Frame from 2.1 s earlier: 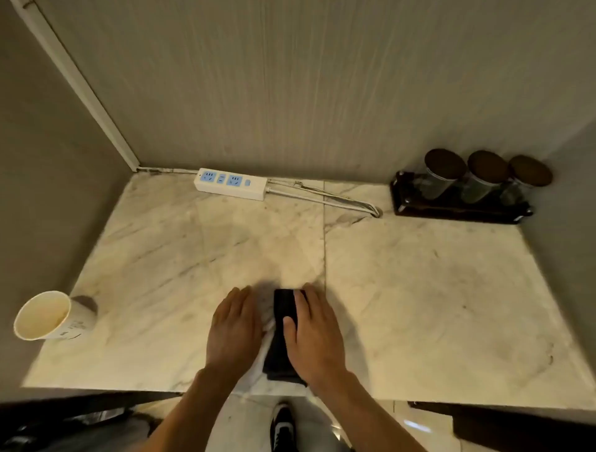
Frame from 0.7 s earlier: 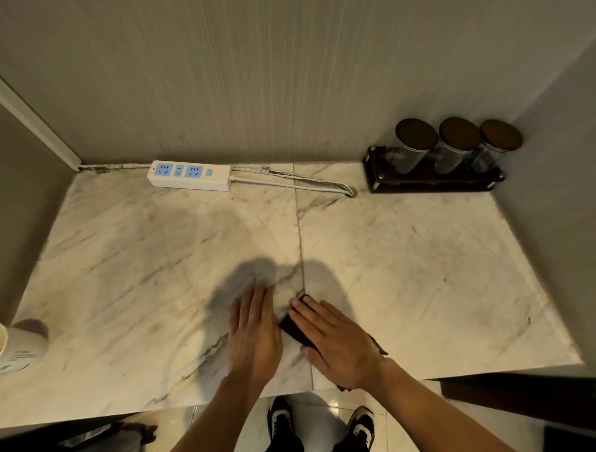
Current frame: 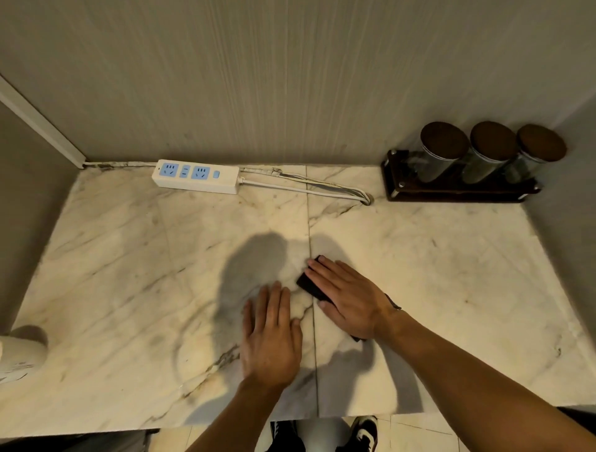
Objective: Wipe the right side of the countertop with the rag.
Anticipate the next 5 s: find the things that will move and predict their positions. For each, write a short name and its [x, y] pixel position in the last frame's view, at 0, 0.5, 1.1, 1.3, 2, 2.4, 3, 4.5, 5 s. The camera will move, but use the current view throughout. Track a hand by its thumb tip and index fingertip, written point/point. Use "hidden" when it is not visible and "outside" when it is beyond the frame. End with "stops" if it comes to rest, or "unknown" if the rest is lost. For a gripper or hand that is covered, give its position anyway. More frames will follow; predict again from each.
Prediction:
dark folded rag: [341, 297] [338, 256] [347, 238] [353, 247] [367, 303] [373, 339] [396, 370] [409, 270] [408, 246]
left hand: [294, 319]/[281, 294] [294, 320]/[282, 294] [294, 322]/[283, 294] [294, 321]/[284, 293] [296, 319]/[282, 290] [298, 320]/[284, 289] [329, 316]/[315, 285] [355, 313]/[336, 286] [354, 313]/[336, 286]
right hand: [319, 297]/[309, 264] [316, 248]/[313, 218] [336, 223]/[352, 202] [346, 230]/[368, 212] [362, 287]/[391, 270] [364, 321]/[393, 303] [373, 353]/[387, 318] [385, 269]/[374, 238] [389, 232]/[397, 206]

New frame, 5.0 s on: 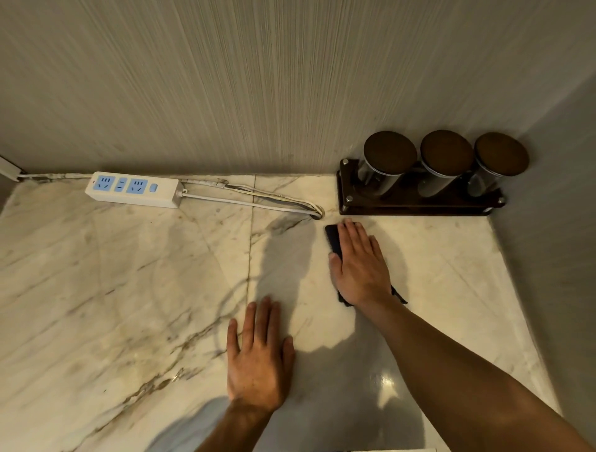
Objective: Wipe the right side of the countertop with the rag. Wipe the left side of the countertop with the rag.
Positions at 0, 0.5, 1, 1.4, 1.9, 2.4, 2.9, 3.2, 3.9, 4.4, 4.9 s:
dark folded rag: [355, 266] [364, 271] [376, 313] [381, 355] [390, 391] [425, 407] [432, 378] [428, 353] [411, 282] [412, 258] [423, 275]
left hand: [288, 341]/[274, 309] [287, 340]/[273, 309] [287, 340]/[273, 310] [289, 341]/[273, 305] [292, 338]/[278, 306] [357, 343]/[343, 313] stops
right hand: [335, 250]/[346, 221] [356, 253]/[383, 235] [369, 298]/[400, 284] [373, 335]/[406, 319] [379, 371]/[402, 345] [395, 397]/[397, 353] [404, 378]/[391, 336] [400, 355]/[386, 315] [386, 278]/[380, 245] [395, 241]/[406, 216] [415, 257]/[440, 239]

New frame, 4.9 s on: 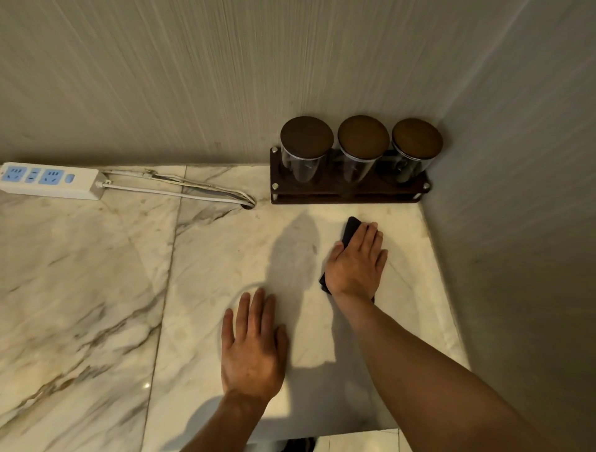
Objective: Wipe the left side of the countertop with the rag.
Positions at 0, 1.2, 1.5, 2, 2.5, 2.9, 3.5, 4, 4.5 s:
dark folded rag: [351, 261] [373, 378] [387, 394] [400, 379] [392, 316] [385, 274] [392, 242] [400, 256] [412, 296]
left hand: [279, 330]/[267, 301] [281, 329]/[269, 298] [295, 327]/[285, 297] [326, 326]/[313, 294] stops
right hand: [342, 244]/[368, 226] [361, 356]/[392, 333] [366, 371]/[387, 335] [371, 375]/[364, 332] [366, 315]/[355, 277] [361, 271]/[354, 237] [378, 228]/[397, 206] [393, 241]/[418, 223] [406, 282]/[431, 264]

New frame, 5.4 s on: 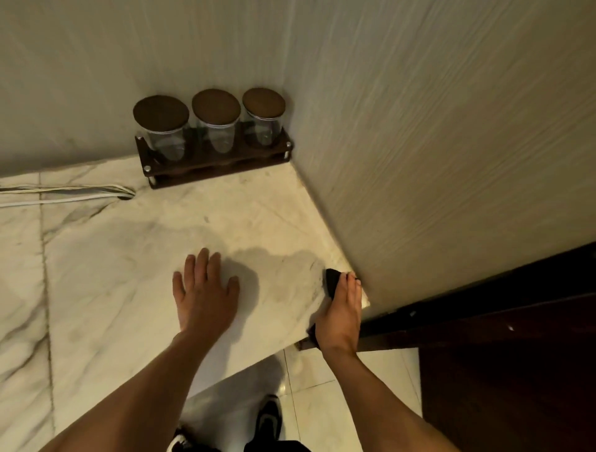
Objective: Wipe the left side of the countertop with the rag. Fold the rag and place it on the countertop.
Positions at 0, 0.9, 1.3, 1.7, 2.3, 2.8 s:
dark folded rag: [332, 308] [230, 426] outside outside outside outside
left hand: [232, 276]/[215, 255] [170, 358]/[181, 343] [73, 450]/[91, 450] outside outside outside
right hand: [331, 301]/[349, 271] [223, 402]/[226, 358] outside [92, 417]/outside outside outside

